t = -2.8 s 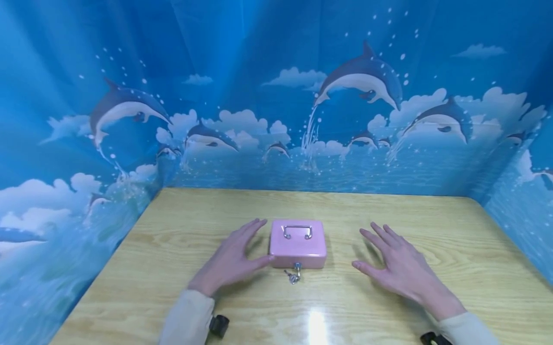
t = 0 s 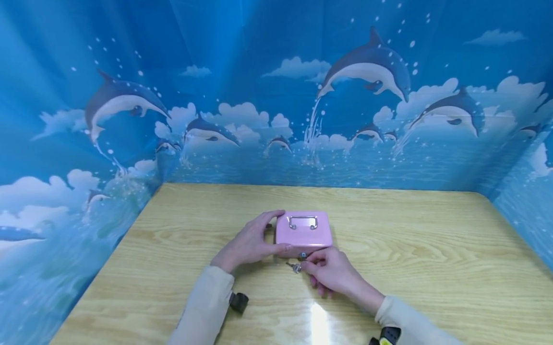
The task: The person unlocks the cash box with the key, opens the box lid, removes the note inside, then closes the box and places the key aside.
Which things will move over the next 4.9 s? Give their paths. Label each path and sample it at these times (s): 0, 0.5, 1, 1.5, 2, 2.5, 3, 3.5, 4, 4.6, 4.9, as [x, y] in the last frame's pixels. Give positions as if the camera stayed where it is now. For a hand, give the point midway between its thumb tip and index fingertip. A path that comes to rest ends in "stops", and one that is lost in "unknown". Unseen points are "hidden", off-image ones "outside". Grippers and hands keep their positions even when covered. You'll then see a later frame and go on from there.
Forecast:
left hand: [287, 229] [288, 229] [288, 229] [285, 232] [285, 236] [285, 235] [285, 227] [284, 221] [283, 209] [281, 195] [281, 193]
right hand: [301, 268] [304, 270] [307, 269] [328, 258] [325, 245] [323, 242] [325, 231] [323, 218] [325, 213] [324, 196] [324, 193]

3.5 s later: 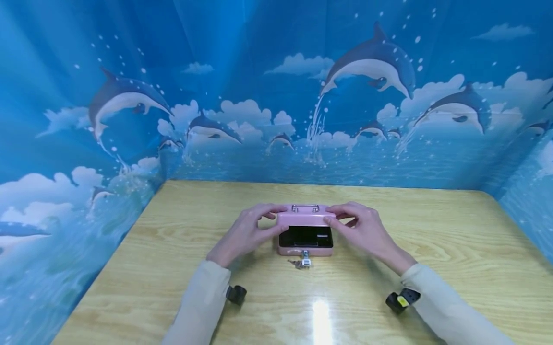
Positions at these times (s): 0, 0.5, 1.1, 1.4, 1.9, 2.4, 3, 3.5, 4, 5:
left hand: [286, 218] [285, 207] [283, 193] [283, 191] [283, 191] [279, 201] [279, 231] [282, 232] stops
right hand: [326, 216] [328, 211] [327, 194] [327, 191] [325, 189] [328, 191] [326, 219] [311, 231] [303, 234] [302, 234]

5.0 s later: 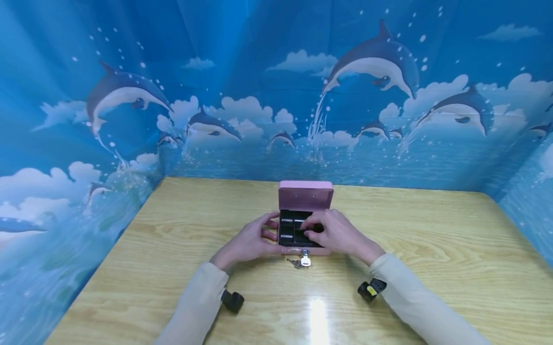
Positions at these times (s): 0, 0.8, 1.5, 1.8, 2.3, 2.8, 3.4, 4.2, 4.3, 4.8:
black plastic coin tray: [305, 228] [311, 228] [335, 226] [347, 225] [366, 225] [383, 220] [396, 212] [403, 205] stops
right hand: [302, 233] [311, 233] [336, 231] [346, 230] [367, 230] [384, 224] [397, 216] [403, 208] stops

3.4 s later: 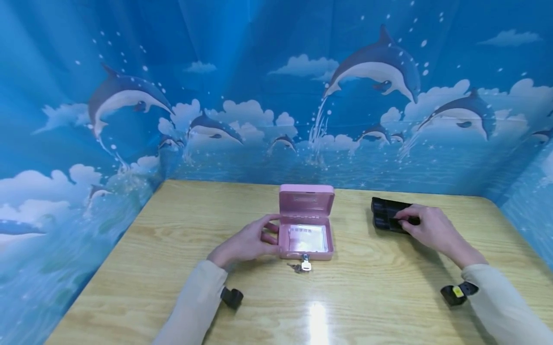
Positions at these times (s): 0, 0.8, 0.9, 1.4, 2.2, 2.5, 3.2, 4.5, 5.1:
black plastic coin tray: [397, 217] [405, 209] stops
right hand: [398, 220] [404, 212] [404, 212] [405, 211] [400, 211] [395, 217] [378, 222] [322, 229] [314, 232]

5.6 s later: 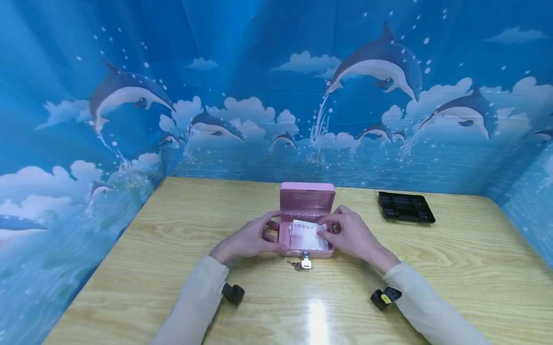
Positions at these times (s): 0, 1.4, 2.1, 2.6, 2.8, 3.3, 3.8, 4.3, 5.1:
folded pink and white banknote: [308, 236] [309, 232] [312, 228] [322, 226] [330, 224] [344, 219] [364, 221] [365, 228] [363, 231]
right hand: [317, 231] [318, 224] [321, 218] [333, 212] [341, 210] [357, 205] [374, 207] [372, 215] [367, 220]

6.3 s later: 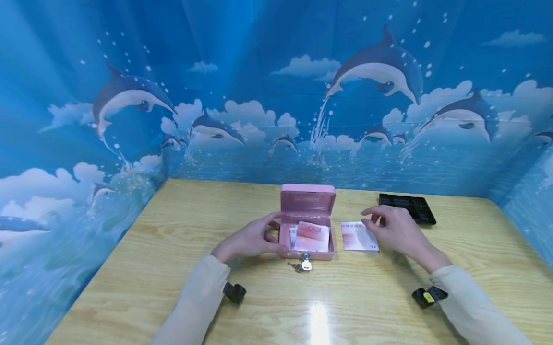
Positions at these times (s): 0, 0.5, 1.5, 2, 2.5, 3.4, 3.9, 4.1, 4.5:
right hand: [363, 220] [346, 223] [320, 229] [317, 232] [317, 230] [315, 232] [316, 231] [317, 230] [318, 226]

